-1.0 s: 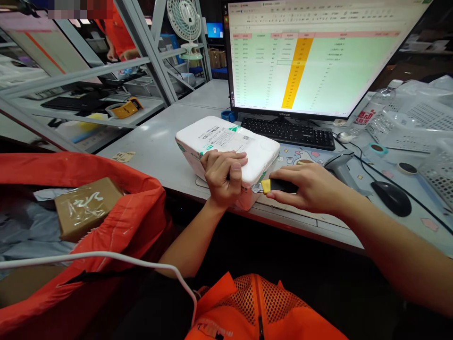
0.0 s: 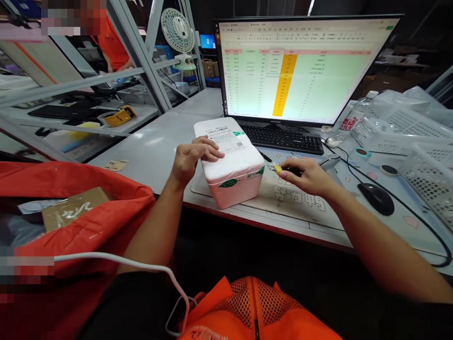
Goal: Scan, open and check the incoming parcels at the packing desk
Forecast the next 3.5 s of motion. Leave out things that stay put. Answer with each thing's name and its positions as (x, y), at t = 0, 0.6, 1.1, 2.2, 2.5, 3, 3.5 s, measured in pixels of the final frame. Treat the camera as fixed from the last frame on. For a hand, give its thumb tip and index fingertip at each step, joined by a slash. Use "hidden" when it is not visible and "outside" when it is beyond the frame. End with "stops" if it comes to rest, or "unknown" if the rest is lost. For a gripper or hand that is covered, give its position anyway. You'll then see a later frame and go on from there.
white foam box with green tape: (235, 187) (231, 180) (231, 178) (233, 184) (236, 180) (232, 179) (229, 180)
white foam lid with label: (226, 145) (210, 154) (212, 154) (213, 154) (217, 152) stops
black and yellow utility knife: (290, 171) (235, 213) (213, 194) (305, 155) (294, 176) (311, 193) (311, 193)
left hand: (206, 143)/(215, 162) (180, 170)/(195, 170) (162, 160)/(188, 169) (171, 160)/(186, 168) (206, 194)/(202, 156) (209, 181)/(202, 157) (205, 177)/(198, 159)
right hand: (278, 171)/(277, 172) (225, 226)/(216, 213) (208, 201)/(214, 194) (295, 155)/(304, 157) (287, 177)/(292, 174) (246, 155)/(256, 140) (249, 158)/(256, 144)

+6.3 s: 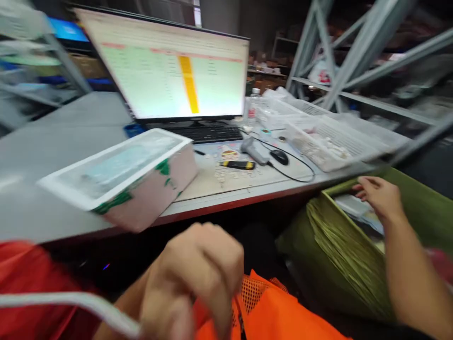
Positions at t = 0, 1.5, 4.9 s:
clear bubble wrap: (124, 162) (146, 174) (194, 169)
pale blue product box: (122, 164) (152, 163) (69, 98)
right hand: (357, 178)/(360, 183) (147, 159)/(154, 157) (153, 126)/(162, 127)

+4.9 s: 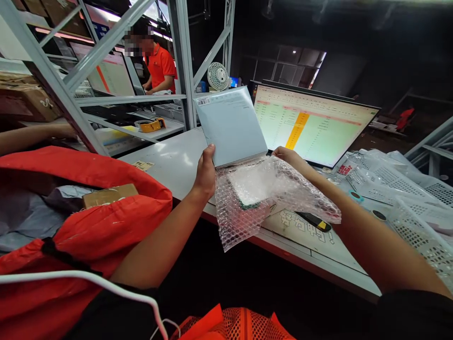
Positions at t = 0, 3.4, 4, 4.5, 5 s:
pale blue product box: (231, 127) hidden (269, 189) (271, 195) (268, 197)
grey barcode scanner: hidden (343, 213) (330, 204) (336, 228) (335, 204)
right hand: (268, 160)/(271, 161) (440, 257)/(436, 242) (327, 212)/(332, 208) (334, 240)/(334, 238) (328, 212)/(334, 207)

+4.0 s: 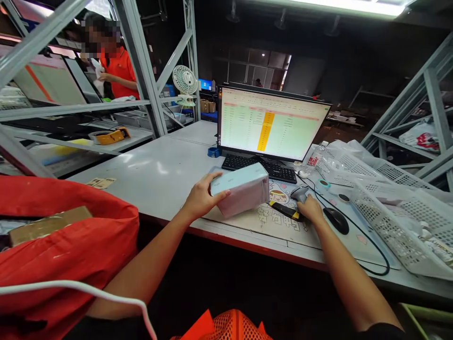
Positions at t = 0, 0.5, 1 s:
grey barcode scanner: (302, 195) (302, 217) (305, 195)
left hand: (230, 190)/(223, 175) (236, 201)/(219, 174) (229, 209)/(219, 188)
right hand: (300, 203)/(305, 199) (302, 229)/(304, 227) (300, 203)/(306, 198)

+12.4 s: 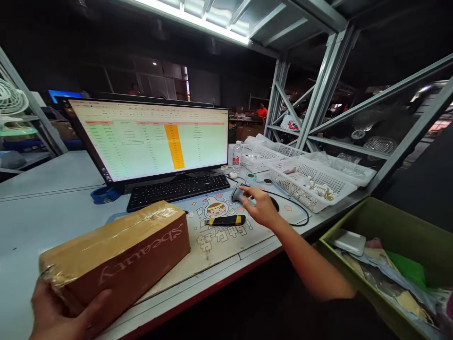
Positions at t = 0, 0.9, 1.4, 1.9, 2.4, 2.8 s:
grey barcode scanner: (240, 195) (239, 192) (241, 216) (238, 206) (236, 198) (235, 193)
brown cardboard beauty parcel: hidden (143, 249) (152, 245) (188, 275) (184, 280) (160, 249)
right hand: (241, 199)/(237, 189) (240, 202)/(244, 194) (242, 228)/(246, 222) unknown

